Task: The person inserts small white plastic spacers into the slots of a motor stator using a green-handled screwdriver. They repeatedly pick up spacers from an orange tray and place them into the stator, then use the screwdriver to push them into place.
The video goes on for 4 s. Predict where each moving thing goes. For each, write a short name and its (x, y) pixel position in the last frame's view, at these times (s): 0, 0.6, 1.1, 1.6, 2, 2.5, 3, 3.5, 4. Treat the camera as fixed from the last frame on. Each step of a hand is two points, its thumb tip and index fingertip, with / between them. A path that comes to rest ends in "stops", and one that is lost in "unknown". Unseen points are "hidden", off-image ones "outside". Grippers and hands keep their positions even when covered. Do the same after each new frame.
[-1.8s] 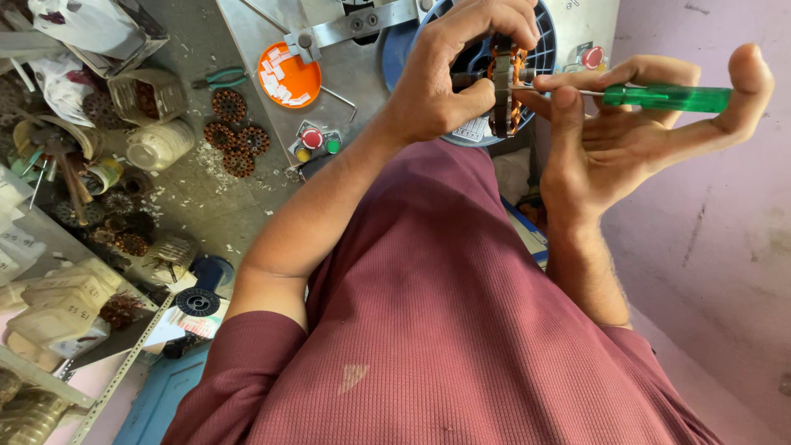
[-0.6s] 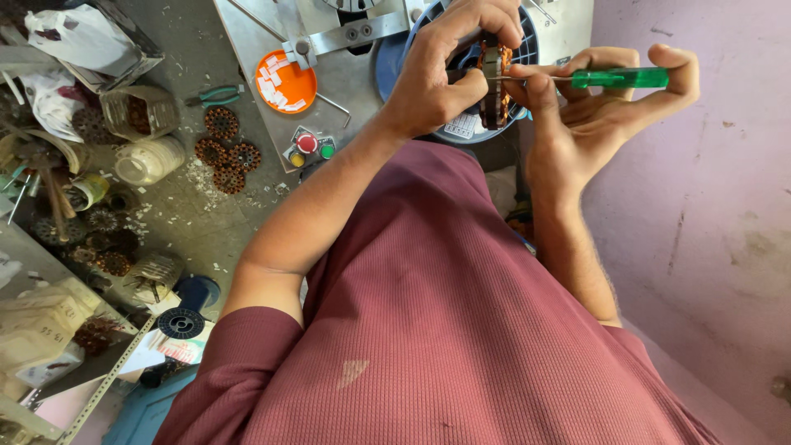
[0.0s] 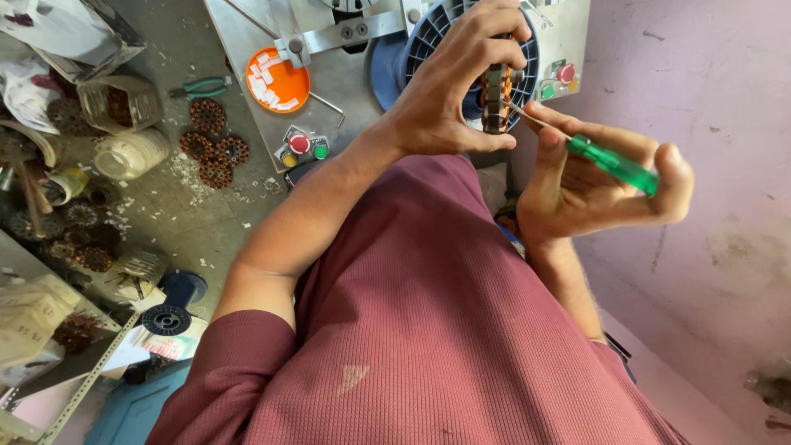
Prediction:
green-handled screwdriver: (585, 147) (549, 160) (547, 161) (546, 134) (549, 104) (539, 104) (594, 86) (575, 59) (588, 93)
copper-wound stator with shaft: (497, 89) (495, 90) (498, 94) (498, 99) (495, 104) (498, 110) (497, 99) stops
left hand: (512, 142)/(520, 65) (497, 97)/(511, 67) (498, 111)/(512, 77) (496, 119)/(515, 85) (490, 116)/(508, 82) (481, 108)/(506, 78) (483, 105)/(508, 59) (489, 108)/(507, 77) (490, 102)/(511, 65)
right hand: (558, 127)/(665, 149) (530, 142)/(578, 183) (529, 141)/(571, 184) (520, 109)/(578, 144) (525, 94)/(583, 96) (515, 97)/(572, 89) (550, 77)/(643, 60) (533, 64)/(619, 15) (567, 96)/(658, 84)

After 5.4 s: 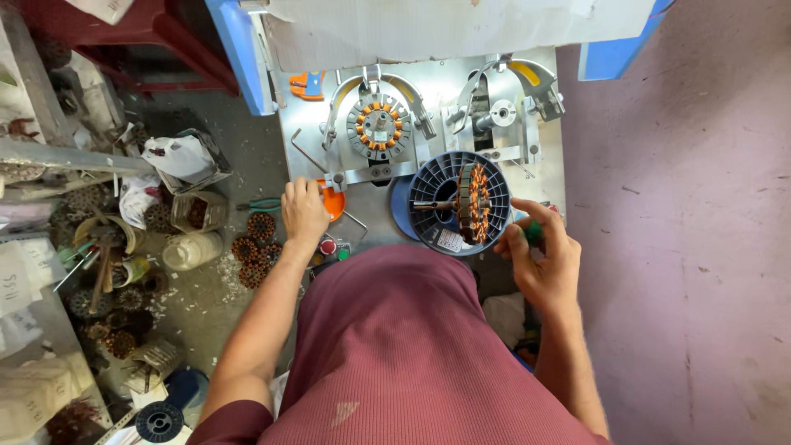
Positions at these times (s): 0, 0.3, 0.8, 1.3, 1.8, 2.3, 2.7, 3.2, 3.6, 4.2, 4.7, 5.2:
green-handled screwdriver: (530, 230) (527, 224) (510, 225) (418, 226) (483, 249) (489, 259) (498, 249) (493, 256) (521, 243) (513, 242) (499, 236) (504, 212)
small white plastic spacer: hidden hidden (321, 192) (384, 225) (442, 231) (455, 243) (458, 248) (461, 238) (488, 218) (483, 213) (475, 208) hidden
left hand: (319, 197)/(317, 190) (317, 201)/(321, 187) (322, 201)/(321, 186) (378, 238)/(372, 209) (438, 234)/(433, 223) (446, 245)/(450, 239) (455, 243)/(455, 230) (456, 235)/(458, 227) (470, 222)/(474, 187) (468, 223)/(485, 193) (468, 218)/(482, 193) (468, 211)/(482, 191)
right hand: (512, 224)/(516, 203) (506, 218)/(511, 195) (487, 216)/(489, 195) (389, 234)/(393, 210) (445, 236)/(458, 228) (465, 243)/(466, 237) (470, 241)/(477, 228) (470, 234)/(474, 229) (489, 224)/(499, 215) (489, 217)/(496, 216) (483, 211)/(482, 209) (483, 210)/(484, 203)

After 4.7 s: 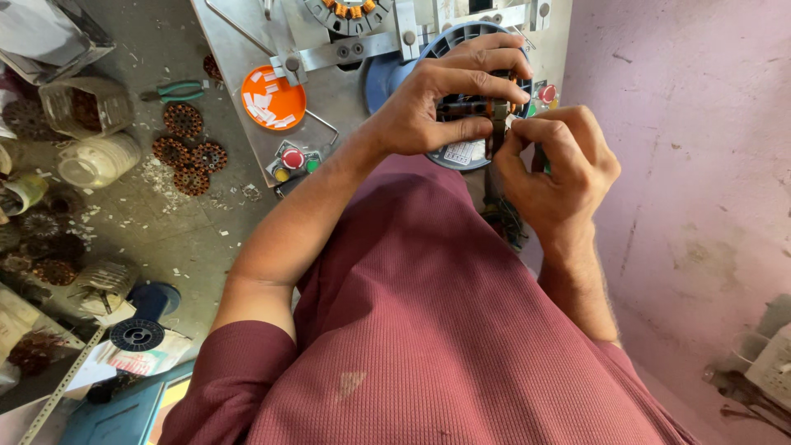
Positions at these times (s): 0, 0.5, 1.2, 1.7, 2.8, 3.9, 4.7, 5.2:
green-handled screwdriver: (540, 158) (550, 127) (557, 110) (559, 107) (592, 132) (584, 124) (610, 118) (580, 167)
copper-wound stator with shaft: (501, 116) (496, 118) (490, 129) (496, 128) (495, 113) (491, 112) (498, 107) (497, 101)
left hand: (494, 133)/(522, 100) (496, 123)/(521, 97) (479, 154)/(516, 88) (485, 154)/(521, 91) (467, 114)/(508, 75) (465, 117)/(503, 76) (499, 154)/(522, 47) (501, 150)/(517, 54)
right hand: (517, 124)/(522, 124) (519, 123)/(523, 115) (508, 133)/(510, 119) (507, 131)/(512, 118) (546, 125)/(659, 125) (543, 116)/(643, 112) (576, 111)/(673, 102) (548, 149)/(636, 168)

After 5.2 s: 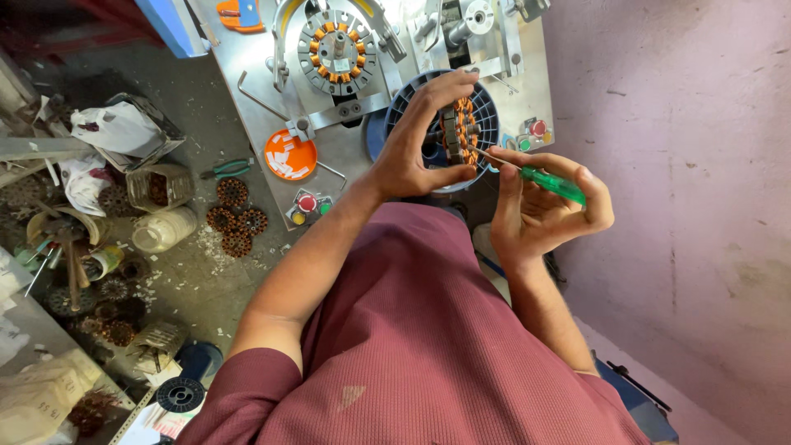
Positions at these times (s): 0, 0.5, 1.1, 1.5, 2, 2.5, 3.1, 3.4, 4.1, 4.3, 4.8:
green-handled screwdriver: (533, 176) (490, 203) (495, 140) (525, 137) (530, 106) (487, 141) (521, 176) (516, 177) (517, 175) (515, 173) (510, 165)
copper-wound stator with shaft: (459, 132) (460, 142) (464, 148) (461, 147) (461, 151) (461, 154) (459, 135) stops
left hand: (474, 174)/(469, 94) (452, 151)/(468, 122) (454, 156)/(468, 129) (451, 146)/(468, 125) (451, 149)/(465, 125) (461, 144)/(470, 121) (290, 150)/(282, 143) (295, 158)/(286, 148) (286, 158)/(284, 155) stops
right hand: (507, 165)/(575, 168) (477, 176)/(507, 212) (487, 142)/(514, 152) (504, 130)/(552, 125) (500, 111)/(564, 79) (482, 146)/(505, 137) (503, 159)/(510, 157) (493, 164)/(500, 161) (497, 166)/(498, 160) (496, 165)/(495, 157) (487, 158)/(487, 151)

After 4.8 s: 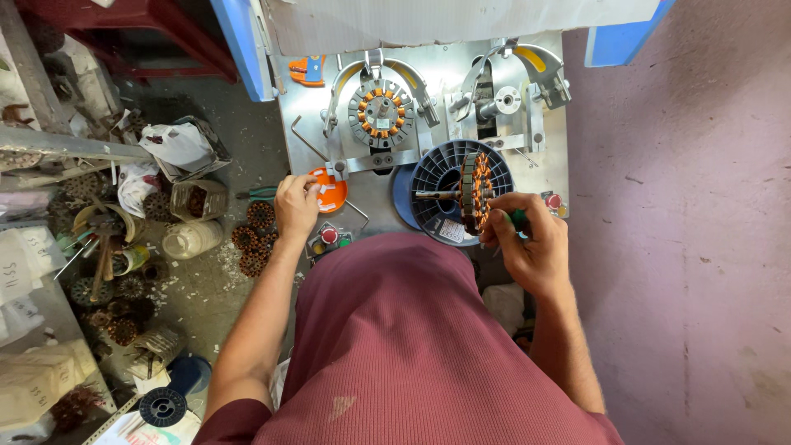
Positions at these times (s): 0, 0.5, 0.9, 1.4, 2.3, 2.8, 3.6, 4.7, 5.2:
green-handled screwdriver: (515, 220) (495, 226) (477, 231) (480, 240) (500, 236) (499, 247) (519, 234) (514, 199) (523, 189)
small white plastic spacer: (314, 185) (420, 198) (438, 214) (433, 221) (458, 223) (465, 223) (487, 202) (478, 203) (480, 206)
left hand: (318, 185)/(314, 180) (411, 200)/(413, 193) (426, 217)/(426, 211) (421, 220)/(422, 216) (452, 225)/(451, 215) (460, 222)/(461, 215) (471, 206)/(487, 179) (472, 204)/(483, 181) (465, 221)/(481, 179)
right hand: (495, 210)/(497, 204) (427, 214)/(418, 207) (437, 216)/(443, 205) (440, 225)/(445, 209) (470, 223)/(472, 217) (472, 223)/(478, 215) (491, 207)/(501, 205) (478, 206)/(486, 196) (486, 205)/(490, 194)

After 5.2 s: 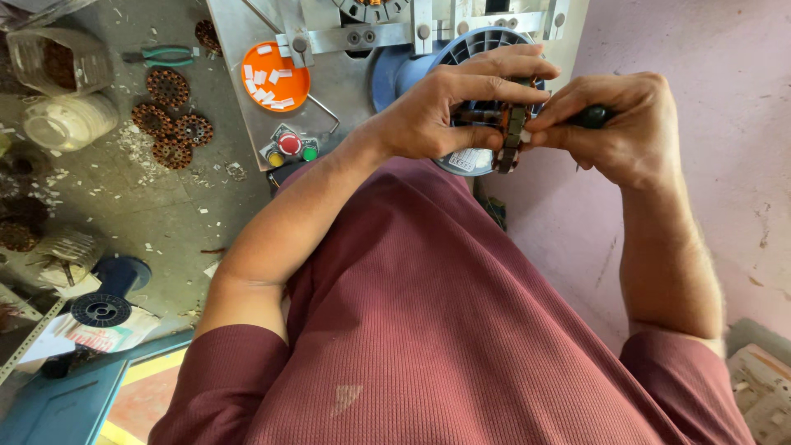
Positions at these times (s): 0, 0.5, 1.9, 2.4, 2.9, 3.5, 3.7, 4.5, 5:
green-handled screwdriver: (591, 119) (583, 119) (615, 148) (620, 159) (610, 125) (637, 161) (610, 187) (587, 197) (632, 168)
left hand: (501, 153)/(544, 101) (498, 160)/(541, 103) (501, 116)/(534, 94) (510, 120)/(529, 105) (499, 116)/(528, 101) (522, 180)/(545, 72) (518, 175)/(544, 98) (515, 144)/(535, 113) (508, 129)/(533, 111)
right hand: (533, 133)/(543, 120) (523, 130)/(536, 119) (562, 133)/(657, 139) (569, 132)/(698, 173) (562, 114)/(696, 120) (611, 145)/(741, 172) (583, 166)/(665, 205) (561, 171)/(608, 221) (594, 141)/(675, 174)

